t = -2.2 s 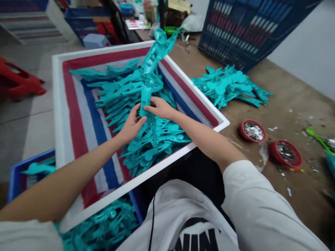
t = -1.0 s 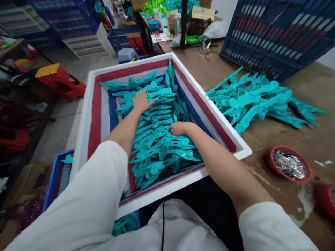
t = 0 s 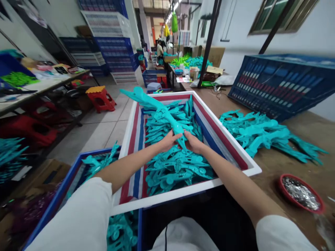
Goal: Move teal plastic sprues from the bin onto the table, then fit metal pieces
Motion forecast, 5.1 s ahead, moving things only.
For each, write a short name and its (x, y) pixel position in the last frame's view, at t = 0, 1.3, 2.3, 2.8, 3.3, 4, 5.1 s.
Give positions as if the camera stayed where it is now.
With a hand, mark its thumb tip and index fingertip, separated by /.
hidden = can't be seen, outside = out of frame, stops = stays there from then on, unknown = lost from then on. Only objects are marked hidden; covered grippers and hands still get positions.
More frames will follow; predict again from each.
teal plastic sprue: hidden hidden (165, 116) (151, 130) (131, 116) (197, 65) hidden
left hand: (184, 135)/(180, 129) (168, 164)/(166, 159) (181, 127)/(180, 120) (181, 136)/(178, 149) (177, 133)/(177, 128) (174, 133)/(166, 123) (166, 137)/(165, 133)
right hand: (181, 129)/(181, 135) (233, 126)/(234, 121) (188, 132)/(189, 119) (176, 140)/(178, 133) (168, 139)/(171, 136) (219, 111)/(221, 115) (231, 127)/(231, 125)

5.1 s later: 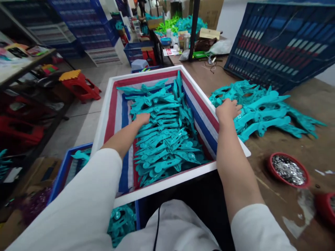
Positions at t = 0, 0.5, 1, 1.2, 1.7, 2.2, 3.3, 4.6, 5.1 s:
teal plastic sprue: hidden hidden (136, 93) (127, 109) (124, 103) (129, 103) (162, 85) hidden hidden
teal plastic sprue: hidden hidden hidden hidden hidden hidden (136, 101) (175, 136) (170, 135)
left hand: (153, 124)/(151, 120) (155, 118)/(151, 115) (154, 118)/(157, 113) (160, 123)/(162, 113) (155, 127)/(158, 111) (156, 127)/(159, 117) (157, 129)/(162, 117) (148, 148)/(152, 142) (156, 137)/(152, 132)
right hand: (222, 107)/(223, 103) (210, 96)/(223, 86) unknown

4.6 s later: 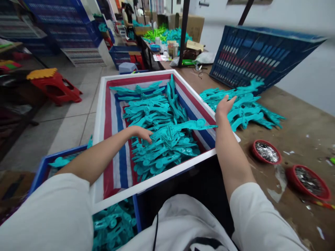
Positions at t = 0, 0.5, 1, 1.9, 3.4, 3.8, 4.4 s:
teal plastic sprue: hidden hidden hidden (143, 104) (192, 80) hidden hidden
left hand: (149, 145)/(152, 139) (155, 134)/(150, 131) (160, 122)/(156, 123) (138, 96)/(150, 94) unknown

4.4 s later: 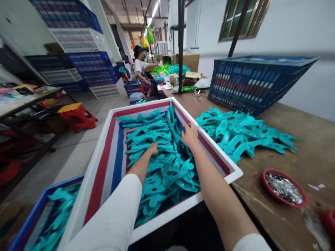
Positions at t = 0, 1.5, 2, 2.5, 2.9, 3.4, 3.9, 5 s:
teal plastic sprue: hidden (126, 129) (110, 121) (115, 121) (157, 123) hidden hidden hidden
teal plastic sprue: hidden hidden (171, 130) (171, 174) hidden hidden hidden hidden
teal plastic sprue: hidden hidden hidden hidden hidden hidden (154, 148) (160, 119)
left hand: (166, 144)/(164, 141) (154, 152)/(158, 137) (140, 133)/(137, 125) (146, 135)/(142, 130) (147, 144)/(153, 142) (156, 158)/(150, 154) (148, 153)/(143, 150) (159, 141)/(161, 135)
right hand: (182, 131)/(182, 126) (156, 152)/(148, 140) (174, 134)/(173, 133) (163, 163)/(164, 151) (152, 146)/(161, 128) (184, 128)/(193, 114) (171, 150)/(173, 134) (160, 147)/(164, 136)

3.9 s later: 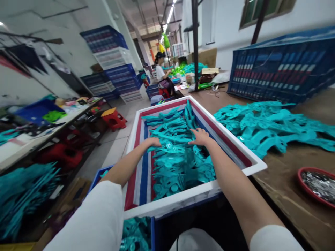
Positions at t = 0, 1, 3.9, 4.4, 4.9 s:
teal plastic sprue: (173, 142) (177, 114) (148, 108) (138, 108) (138, 108)
left hand: (168, 145)/(163, 143) (177, 134)/(179, 129) (162, 133)/(160, 123) (158, 130)/(153, 121) (157, 128)/(153, 122)
right hand: (188, 143)/(190, 129) (178, 140)/(181, 130) unknown

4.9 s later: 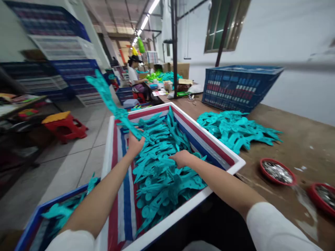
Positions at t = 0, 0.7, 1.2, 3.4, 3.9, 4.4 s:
teal plastic sprue: (118, 113) (107, 111) (125, 135) (198, 106) hidden hidden
left hand: (144, 136)/(137, 129) (140, 132)/(132, 122) (160, 143)/(160, 138) unknown
right hand: (177, 170)/(168, 161) (174, 173)/(162, 164) (160, 140)/(164, 138) (194, 124)/(196, 123) (195, 123)/(201, 114) (172, 135)/(179, 141)

